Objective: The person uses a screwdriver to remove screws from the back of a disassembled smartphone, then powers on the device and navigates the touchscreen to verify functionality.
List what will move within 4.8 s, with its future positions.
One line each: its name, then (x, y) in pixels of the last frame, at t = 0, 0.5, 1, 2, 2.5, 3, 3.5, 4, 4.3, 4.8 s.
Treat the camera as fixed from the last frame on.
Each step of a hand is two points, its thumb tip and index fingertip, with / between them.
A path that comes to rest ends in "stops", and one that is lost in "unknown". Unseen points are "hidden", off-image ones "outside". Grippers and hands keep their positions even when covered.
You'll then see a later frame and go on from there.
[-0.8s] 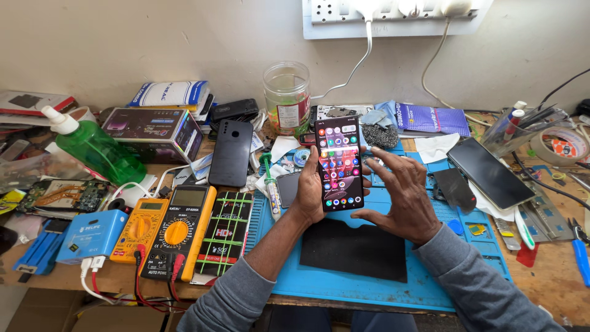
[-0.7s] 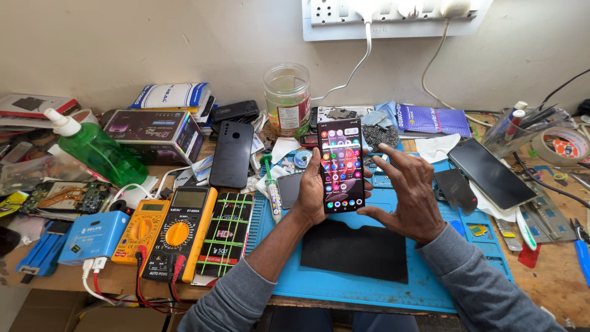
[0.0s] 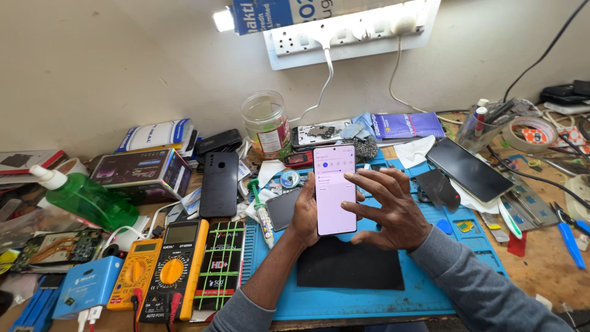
smartphone with open back: (335, 190) (324, 188) (310, 182) (304, 185) (308, 186) (306, 183) (310, 183) (324, 208) (314, 262) (343, 272)
left hand: (309, 174)/(348, 176) (305, 170)/(350, 170) (293, 166)/(337, 163) (289, 167)/(333, 163) (292, 169)/(339, 166) (290, 168)/(337, 163) (292, 169)/(336, 162) (265, 168)/(305, 156) (262, 168)/(295, 149) (332, 273)/(329, 233)
right hand: (350, 244)/(342, 201) (345, 245)/(340, 200) (345, 249)/(337, 210) (336, 268)/(324, 226) (348, 243)/(344, 207) (347, 253)/(342, 221) (361, 191)/(351, 188) (379, 225)/(377, 208) (374, 274)/(358, 254) (399, 281)/(382, 265)

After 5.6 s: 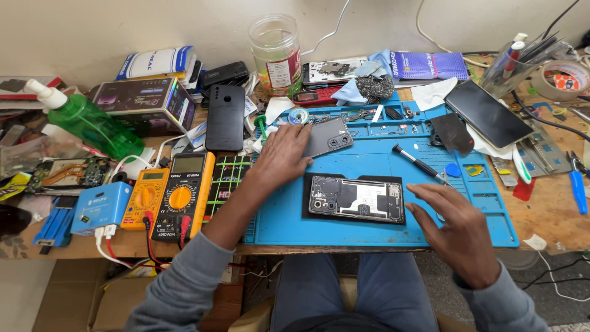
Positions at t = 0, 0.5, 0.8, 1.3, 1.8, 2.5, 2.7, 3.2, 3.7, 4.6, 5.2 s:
gray phone back cover: (319, 139) (328, 119) (342, 161) (346, 169) (342, 177) (337, 237) (313, 237) (273, 244) (259, 240) (230, 217) (220, 189)
white tissue: (261, 140) (261, 140) (261, 140) (261, 140) (261, 140) (261, 140) (261, 140) (261, 140) (261, 140) (299, 238) (258, 216)
left hand: (311, 163)/(308, 123) (309, 115)/(312, 110) (322, 157)/(330, 154) (323, 171)/(330, 167) (318, 160)/(317, 165) (329, 188)/(331, 188) (293, 194)/(295, 192) (201, 223)/(228, 191) (182, 229)/(228, 186) (150, 207)/(196, 164) (182, 194)/(221, 158)
right hand: (411, 210)/(413, 186) (420, 177)/(420, 159) (371, 136)/(368, 150) (401, 117)/(389, 132) (363, 167)/(355, 176) (347, 166)/(345, 169) (352, 178)/(352, 181) (396, 105)/(395, 98) (286, 119)/(288, 116) (279, 222)/(281, 221) (259, 281)/(246, 237)

